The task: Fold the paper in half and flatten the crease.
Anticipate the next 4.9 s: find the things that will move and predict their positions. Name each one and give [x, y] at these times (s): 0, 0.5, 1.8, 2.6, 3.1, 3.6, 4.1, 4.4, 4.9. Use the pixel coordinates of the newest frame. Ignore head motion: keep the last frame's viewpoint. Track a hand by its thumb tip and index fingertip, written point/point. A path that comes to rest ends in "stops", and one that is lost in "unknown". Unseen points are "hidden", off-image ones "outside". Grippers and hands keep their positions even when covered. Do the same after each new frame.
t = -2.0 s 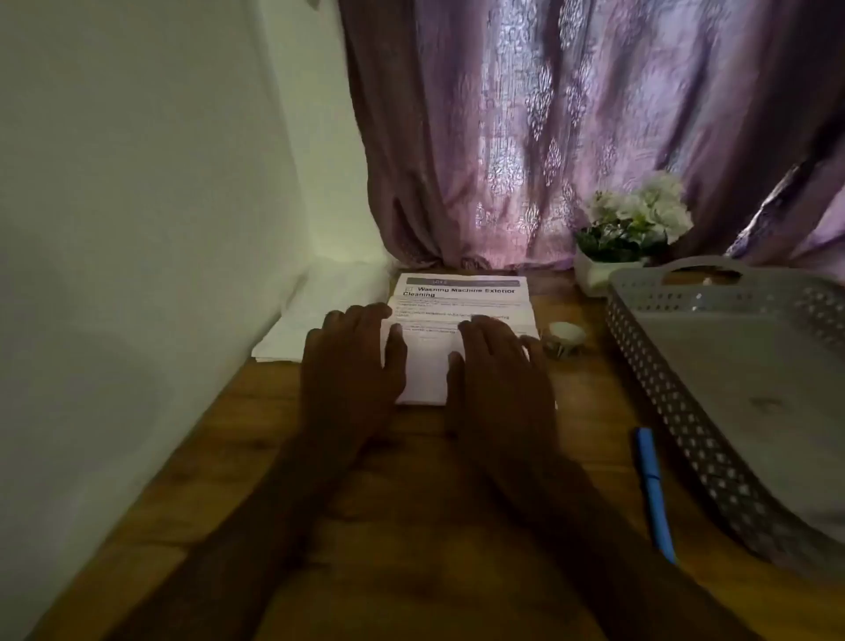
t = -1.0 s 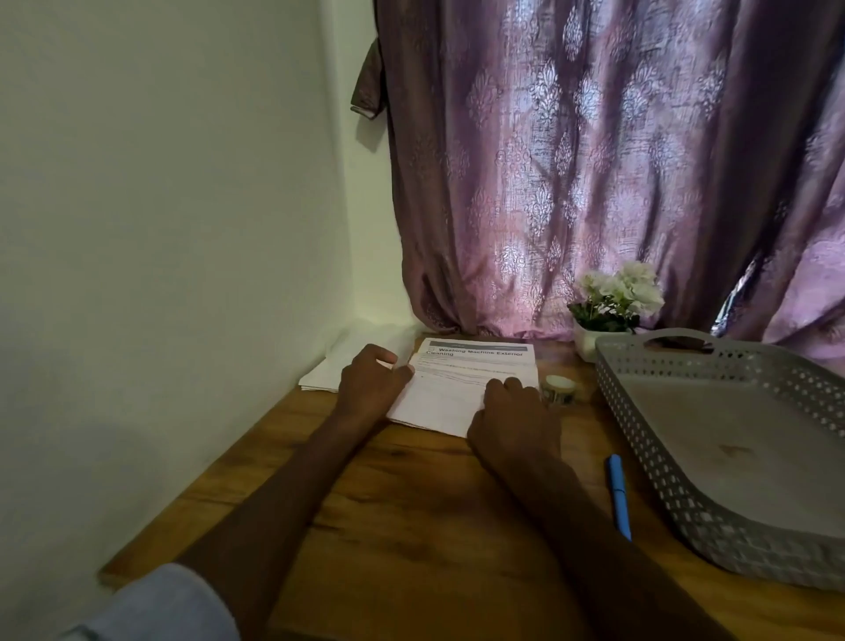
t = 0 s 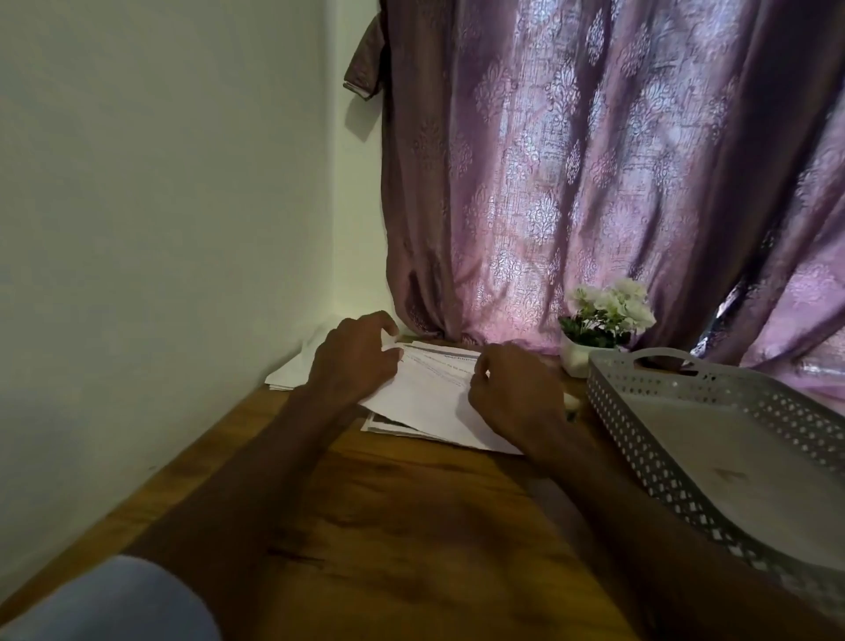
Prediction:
white printed paper sheet: [442, 393] [431, 386] [441, 397] [439, 405] [435, 413] [434, 412] [434, 397] [440, 392] [431, 381]
left hand: [401, 345]/[394, 329] [395, 320]/[411, 342] [391, 320]/[388, 326] [372, 330]/[382, 321] [372, 329]/[370, 312] [365, 302]/[368, 328] [397, 335]/[390, 335] [387, 325]/[377, 332] [385, 336]/[378, 332]
right hand: [481, 375]/[481, 378] [480, 392]/[471, 373] [516, 345]/[516, 342] [520, 354]/[512, 331] [518, 328]/[511, 328] [504, 342]/[511, 334] [475, 366]/[481, 352] [483, 358]/[487, 350] [507, 344]/[508, 344]

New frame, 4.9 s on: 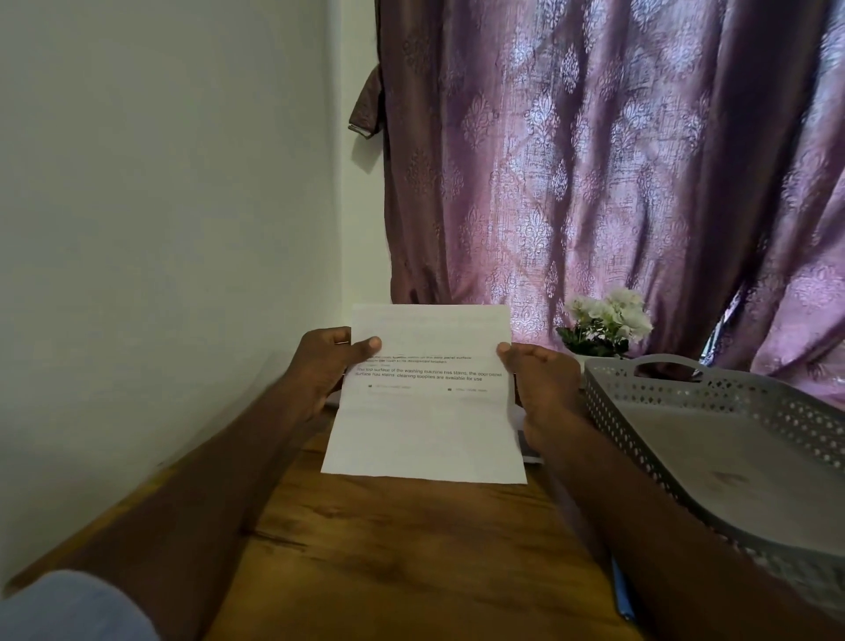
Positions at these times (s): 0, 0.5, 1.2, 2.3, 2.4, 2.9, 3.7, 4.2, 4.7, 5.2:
white printed paper sheet: [428, 389] [433, 386] [428, 398] [430, 396] [424, 397] [431, 396] [436, 395] [439, 394] [435, 368] [432, 362]
left hand: [380, 344]/[375, 341] [364, 334]/[364, 339] [366, 321]/[367, 321] [370, 349]/[377, 338] [361, 347]/[373, 339] [360, 323]/[366, 325] [365, 329]/[370, 336] [387, 327]/[379, 342] [389, 349]/[379, 354] [367, 356]/[368, 346]
right hand: [496, 349]/[498, 349] [519, 349]/[509, 347] [495, 348]/[495, 353] [508, 364]/[503, 349] [503, 362]/[496, 348] [500, 344]/[497, 344] [506, 355]/[513, 338] [510, 352]/[518, 335] [486, 356]/[496, 355] [498, 364]/[503, 343]

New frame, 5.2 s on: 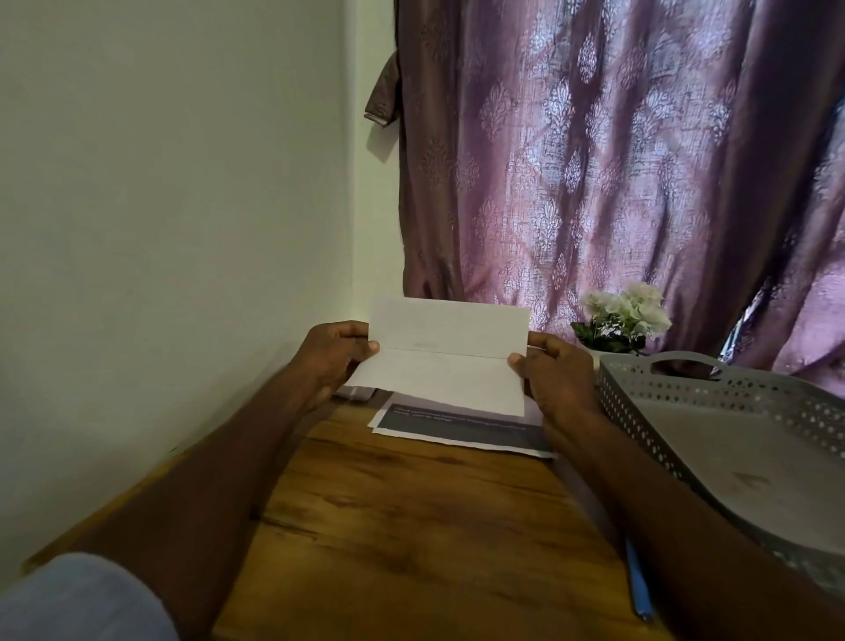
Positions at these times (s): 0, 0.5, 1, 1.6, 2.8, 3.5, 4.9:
white printed paper sheet: [444, 354] [437, 367] [438, 366] [452, 342] [436, 339] [387, 431] [364, 564]
left hand: [377, 347]/[379, 337] [371, 340]/[379, 340] [376, 318]/[366, 353] [398, 353]/[392, 340] [378, 354]/[363, 337] [322, 408]/[307, 383] [340, 503]/[283, 451]
right hand: [511, 357]/[516, 337] [512, 360]/[497, 348] [506, 361]/[512, 333] [490, 359]/[505, 347] [494, 364]/[505, 352] [492, 431]/[498, 394] [430, 511]/[478, 467]

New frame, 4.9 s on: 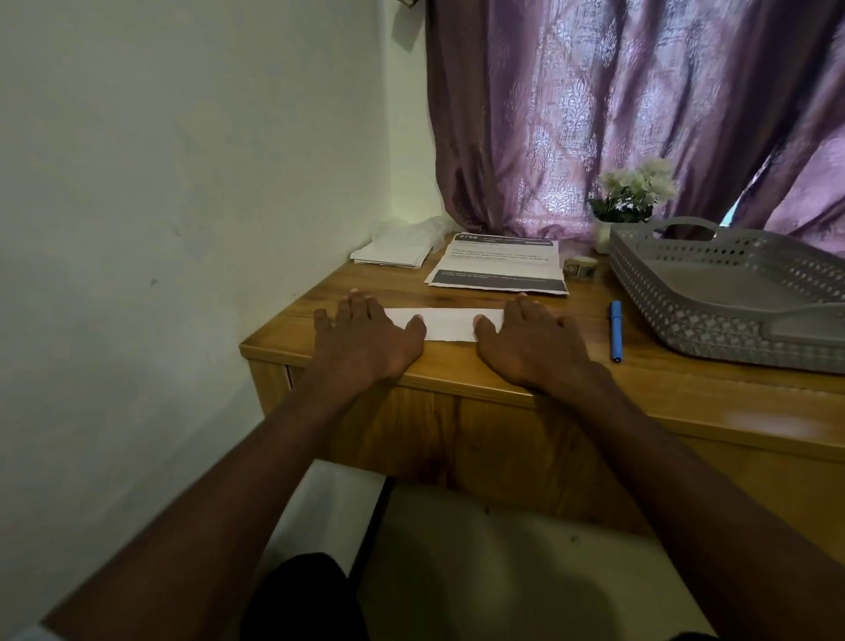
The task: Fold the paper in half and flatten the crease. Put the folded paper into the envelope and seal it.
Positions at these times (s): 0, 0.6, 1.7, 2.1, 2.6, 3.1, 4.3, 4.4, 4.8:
white printed paper sheet: [448, 324] [449, 328] [486, 228] [491, 271] [495, 263] stops
white envelope with yellow strip: [396, 247] [396, 247] [396, 247] [396, 247] [396, 247] [390, 244] [433, 245] [433, 253] [435, 267]
left hand: [418, 316]/[370, 292] [410, 316]/[393, 298] [424, 202]/[421, 215] [366, 248]/[372, 236] [367, 260]/[368, 248] [368, 248]/[367, 239] [365, 186]/[377, 211] [383, 187]/[391, 217] [493, 199]/[486, 209]
right hand: [479, 318]/[509, 299] [487, 317]/[523, 301] [508, 230]/[515, 217] [500, 269]/[514, 246] [439, 244]/[439, 225] [401, 261]/[408, 254] [508, 191]/[499, 172] [508, 193]/[500, 174] [512, 167]/[491, 159]

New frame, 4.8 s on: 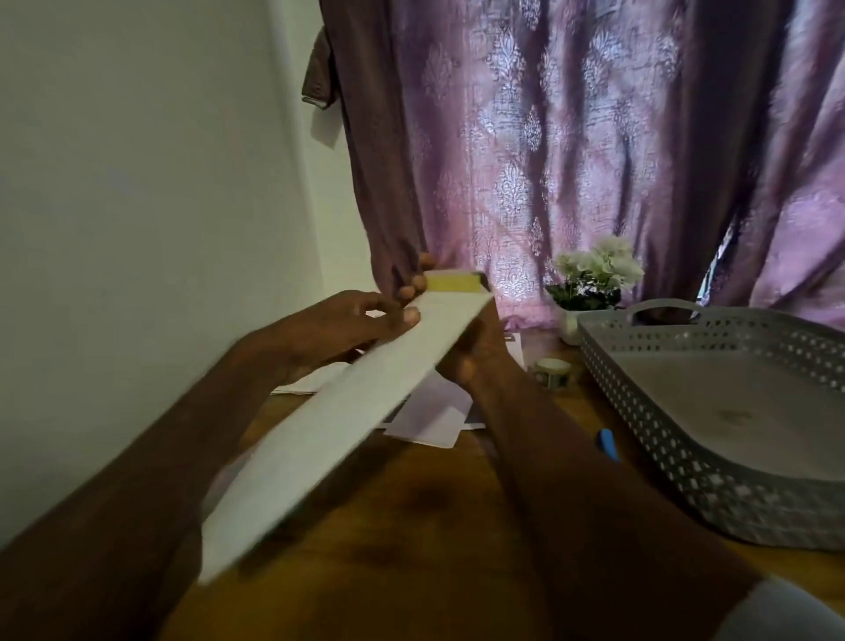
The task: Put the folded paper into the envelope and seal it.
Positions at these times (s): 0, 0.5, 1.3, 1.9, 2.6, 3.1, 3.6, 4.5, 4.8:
white printed paper sheet: [438, 400] [438, 400] [425, 414] [441, 390] [467, 312] [442, 305] [447, 300] [441, 284] [436, 284]
white envelope with yellow strip: [350, 410] [327, 445] [333, 448] [333, 446] [343, 449] [335, 463] [326, 468] [376, 467] [398, 468]
left hand: [418, 312]/[415, 321] [341, 340]/[361, 336] [337, 346]/[341, 352] [343, 354]/[347, 358] [348, 353]/[350, 357] [360, 361]/[364, 365] [370, 346]/[371, 356] [402, 377]/[405, 364] [407, 375]/[405, 361]
right hand: [435, 272]/[412, 262] [458, 317]/[457, 317] [394, 404]/[433, 368] [444, 384]/[487, 349] [473, 307]/[474, 302] [437, 315]/[467, 284] [441, 319]/[453, 302] [448, 304]/[463, 295] [451, 304]/[465, 292]

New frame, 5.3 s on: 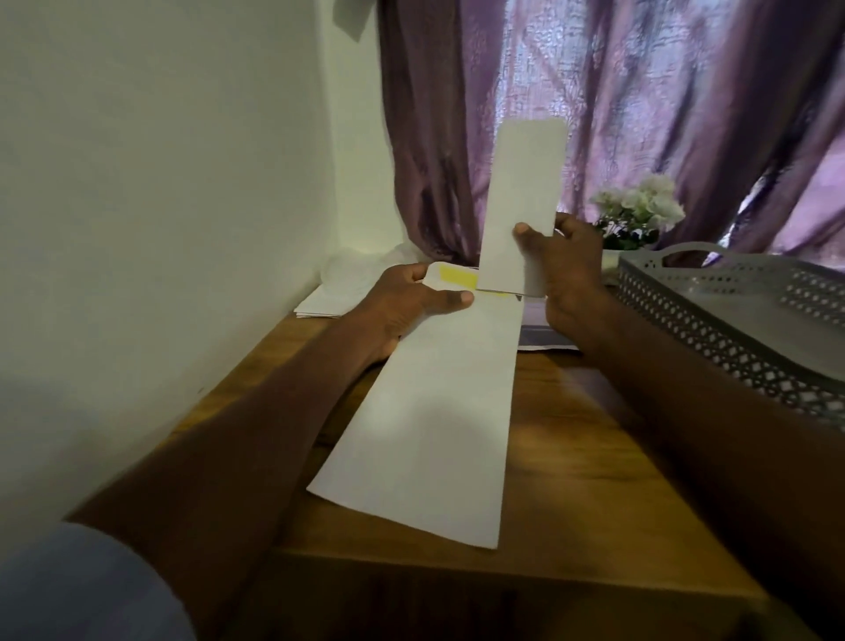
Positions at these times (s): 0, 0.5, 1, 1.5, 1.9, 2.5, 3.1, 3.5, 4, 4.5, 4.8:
white printed paper sheet: [523, 206] [527, 200] [503, 225] [495, 215] [495, 227] [485, 240] [484, 244] [486, 243] [481, 235] [485, 248] [494, 235]
white envelope with yellow strip: [442, 397] [438, 397] [426, 402] [423, 401] [422, 399] [416, 408] [424, 415] [427, 415] [429, 404] [430, 395] [427, 390]
left hand: [470, 298]/[459, 280] [474, 289]/[453, 269] [477, 296]/[460, 270] [476, 292]/[464, 269] [475, 293]/[463, 272] [468, 294]/[457, 270] [472, 290]/[458, 269] [475, 290]/[461, 265] [473, 285]/[453, 263] [462, 276]/[445, 264] [462, 286]/[445, 270]
right hand: [514, 229]/[526, 219] [521, 224]/[531, 214] [503, 235]/[513, 231] [491, 241]/[497, 239] [490, 251]/[495, 251] [482, 260]/[487, 254] [482, 260]/[485, 252] [496, 247]/[496, 253] [488, 250]/[487, 254] [484, 248]/[483, 255] [504, 246]/[504, 253]

